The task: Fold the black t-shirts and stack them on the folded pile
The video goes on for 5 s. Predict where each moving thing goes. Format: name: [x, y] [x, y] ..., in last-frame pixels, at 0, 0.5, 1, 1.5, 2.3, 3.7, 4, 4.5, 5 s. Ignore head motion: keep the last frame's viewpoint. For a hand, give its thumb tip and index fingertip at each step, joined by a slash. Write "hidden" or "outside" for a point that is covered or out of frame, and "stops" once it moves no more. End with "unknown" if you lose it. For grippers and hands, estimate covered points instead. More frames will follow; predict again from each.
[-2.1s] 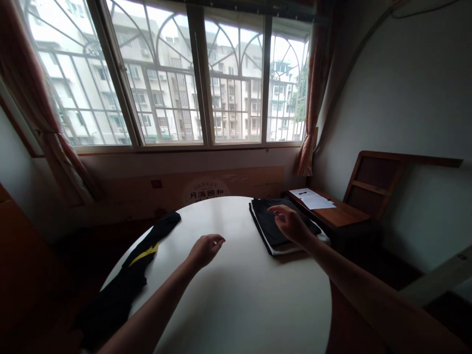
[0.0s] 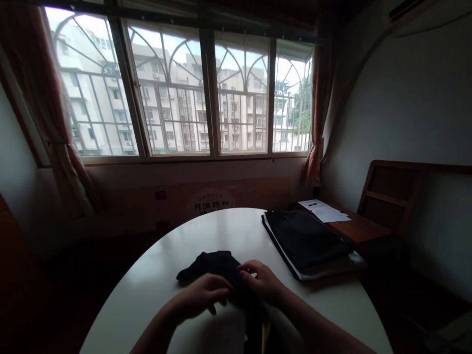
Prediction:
black t-shirt with white and yellow print: [236, 290] [240, 300] [236, 304] [234, 301] [239, 299] [246, 306] [242, 295] [248, 311] [249, 317]
left hand: [228, 297]/[233, 300] [224, 285]/[222, 275] [228, 265]/[229, 251] [220, 273]/[223, 269] [218, 267]/[218, 250] [224, 280]/[231, 274] [198, 255]/[199, 250] [190, 292]/[195, 291] [188, 286]/[200, 275]
right hand: [240, 273]/[237, 270] [245, 300]/[235, 283] [242, 289]/[237, 281] [252, 266]/[245, 257] [249, 281]/[237, 263] [262, 252]/[257, 262] [271, 242]/[266, 246] [280, 246]/[272, 236] [272, 270]/[259, 256]

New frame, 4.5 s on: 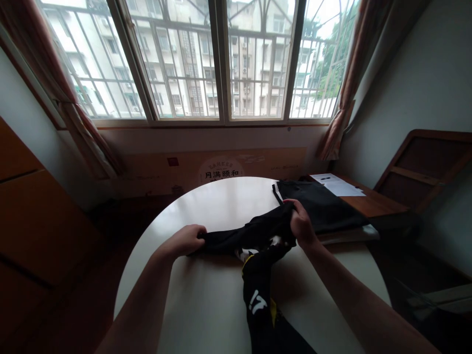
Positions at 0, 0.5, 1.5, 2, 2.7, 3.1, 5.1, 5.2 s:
black t-shirt with white and yellow print: [257, 264] [256, 267] [256, 262] [253, 263] [255, 270] [238, 168] [223, 188] [228, 241]
left hand: [202, 243]/[207, 243] [201, 239]/[211, 230] [193, 230]/[196, 235] [193, 233]/[197, 230] [177, 218]/[184, 215] [98, 43]/[106, 45] [98, 239]/[115, 228] [112, 309]/[129, 294]
right hand: [290, 211]/[283, 202] [279, 232]/[266, 220] [293, 214]/[280, 215] [284, 231]/[277, 227] [287, 223]/[279, 222] [338, 61]/[327, 62] [332, 199]/[323, 187] [335, 279]/[319, 268]

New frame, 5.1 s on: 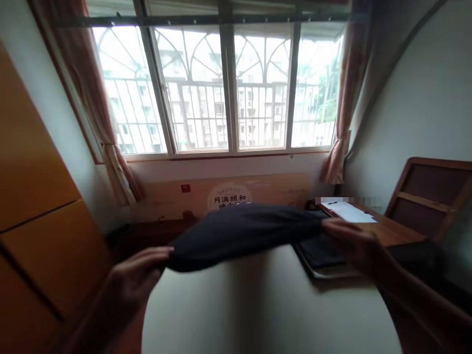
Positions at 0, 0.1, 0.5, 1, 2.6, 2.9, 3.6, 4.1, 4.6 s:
black t-shirt with white and yellow print: [243, 231] [245, 273] [245, 292] [246, 323] hidden [236, 271] [234, 271] [237, 266] [241, 269]
left hand: [163, 270]/[172, 261] [160, 329]/[171, 317] unknown
right hand: [326, 239]/[318, 230] [340, 314]/[323, 301] unknown

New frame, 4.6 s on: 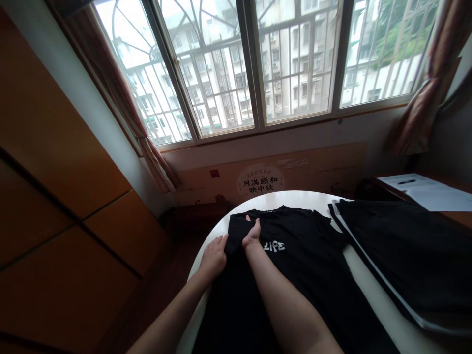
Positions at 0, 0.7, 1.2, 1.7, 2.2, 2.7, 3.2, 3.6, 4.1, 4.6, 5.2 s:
black t-shirt with white and yellow print: [284, 283] [262, 282] [276, 287] [281, 272] [267, 262] [286, 267] [283, 273] [287, 270] [289, 271] [281, 272] [283, 280]
left hand: [224, 252]/[229, 236] [246, 226]/[237, 218] [245, 223]/[237, 215] [255, 221]/[249, 208] [310, 219]/[309, 212] [310, 212]/[307, 206] [306, 206]/[305, 207] [313, 206]/[308, 203] [308, 206]/[311, 207] [306, 244]/[311, 228] [305, 231]/[312, 234]
right hand: [257, 216]/[246, 212] [286, 201]/[281, 195] [280, 198]/[277, 193] [318, 219]/[317, 215] [325, 207]/[323, 206] [320, 227]/[316, 222] [347, 235]/[331, 221] [335, 244]/[321, 230] [348, 245]/[337, 243] [337, 245]/[334, 244] [346, 248]/[340, 249]

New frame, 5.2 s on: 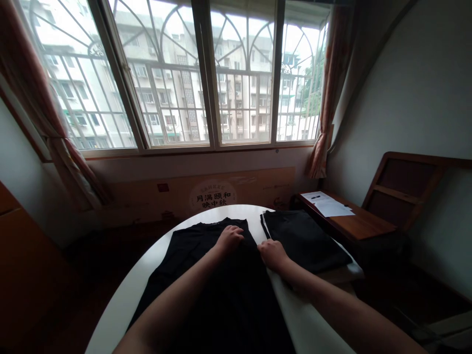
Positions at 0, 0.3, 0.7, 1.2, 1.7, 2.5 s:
black t-shirt with white and yellow print: [214, 290] [213, 289] [223, 283] [221, 287] [213, 297] [203, 344]
left hand: [239, 242]/[244, 245] [238, 240]/[245, 238] [252, 229]/[251, 223] [252, 227]/[250, 220] [196, 260]/[200, 250] outside
right hand: [264, 251]/[261, 253] [265, 256]/[262, 257] [263, 246]/[261, 249] [249, 256]/[249, 247] [243, 269]/[242, 254] outside

